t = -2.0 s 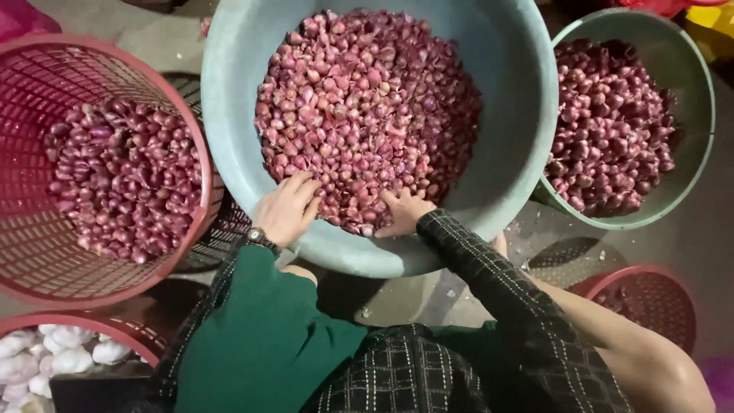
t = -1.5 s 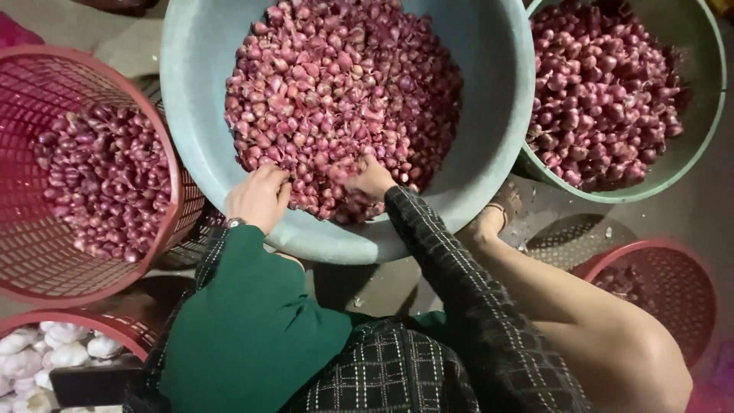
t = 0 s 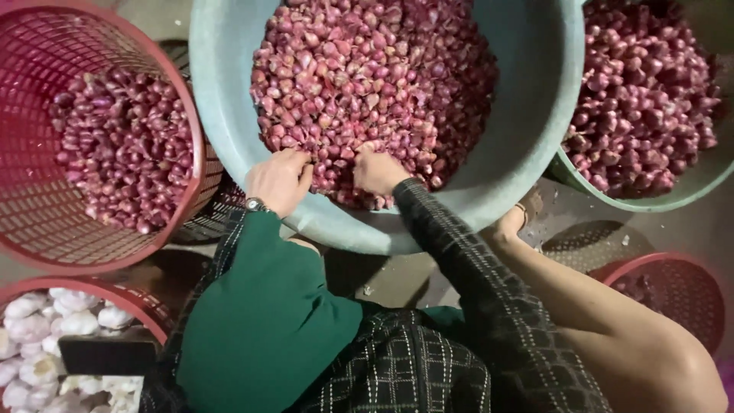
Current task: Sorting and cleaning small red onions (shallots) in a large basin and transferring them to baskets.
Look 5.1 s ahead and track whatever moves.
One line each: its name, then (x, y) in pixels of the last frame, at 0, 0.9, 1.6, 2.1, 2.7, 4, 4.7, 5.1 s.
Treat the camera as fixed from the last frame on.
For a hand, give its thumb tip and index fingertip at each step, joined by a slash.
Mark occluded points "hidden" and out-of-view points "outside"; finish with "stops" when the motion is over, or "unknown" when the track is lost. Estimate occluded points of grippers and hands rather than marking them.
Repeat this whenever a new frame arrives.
left hand: (309, 169)/(307, 164) (311, 165)/(305, 165) (309, 167)/(304, 165) (310, 165)/(307, 165) (312, 164)/(309, 163) (309, 163)/(305, 164) (345, 172)/(346, 161) (344, 165)/(344, 164)
right hand: (362, 173)/(362, 165) (409, 135)/(404, 133) (386, 192)/(384, 186) (409, 191)/(403, 181) (427, 118)/(439, 97) (390, 163)/(389, 157) (354, 162)/(344, 137) (355, 158)/(346, 136)

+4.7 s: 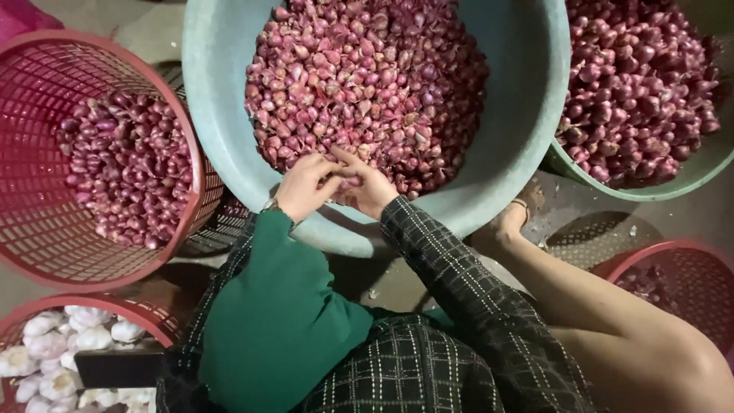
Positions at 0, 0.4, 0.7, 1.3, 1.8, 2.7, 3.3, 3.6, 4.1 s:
left hand: (338, 182)/(339, 170) (337, 174)/(337, 174) (291, 146)/(288, 133) (298, 164)/(290, 152) (298, 167)/(293, 159) stops
right hand: (348, 170)/(336, 147) (349, 167)/(339, 145) (340, 187)/(334, 178) (395, 162)/(403, 152) (380, 167)/(382, 151) (392, 166)/(395, 161) (387, 166)/(390, 156) (512, 90)/(516, 89) (369, 151)/(370, 140)

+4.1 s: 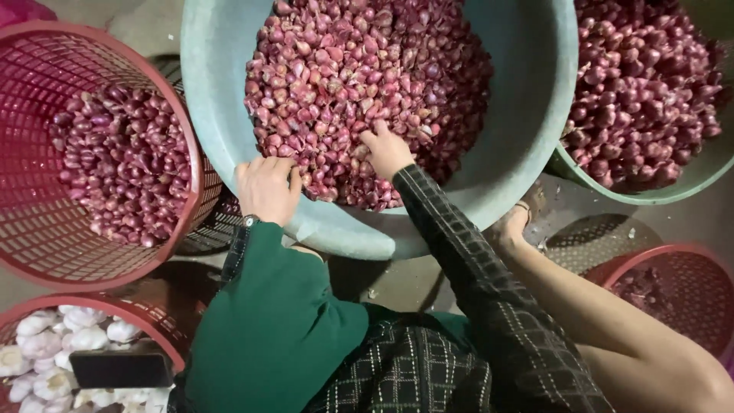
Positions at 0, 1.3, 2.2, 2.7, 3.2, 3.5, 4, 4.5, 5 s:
right hand: (370, 152)/(371, 141) (453, 145)/(463, 139) (388, 177)/(392, 174) (517, 201)/(507, 197) (411, 178)/(417, 175) (455, 148)/(464, 145) (428, 135)/(426, 138) (413, 156)/(419, 158) (506, 201)/(509, 203)

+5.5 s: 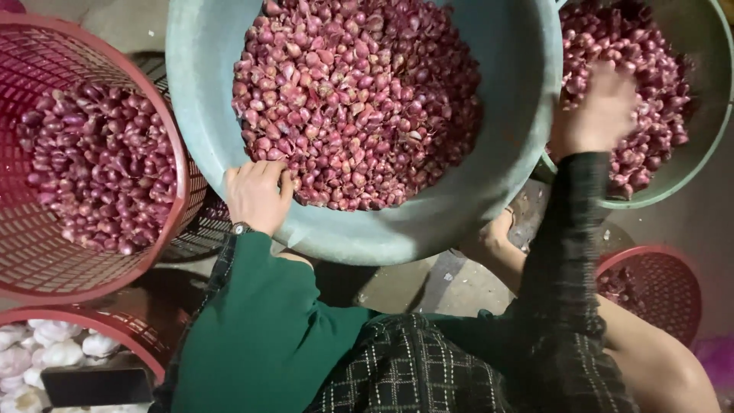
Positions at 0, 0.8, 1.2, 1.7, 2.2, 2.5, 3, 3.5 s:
right hand: (554, 97)/(580, 68) (367, 152)/(359, 146) (419, 143)/(427, 132) (402, 184)/(403, 181) (582, 179)/(591, 166) (665, 261)/(698, 265) (395, 154)/(406, 145) (391, 164)/(402, 157)

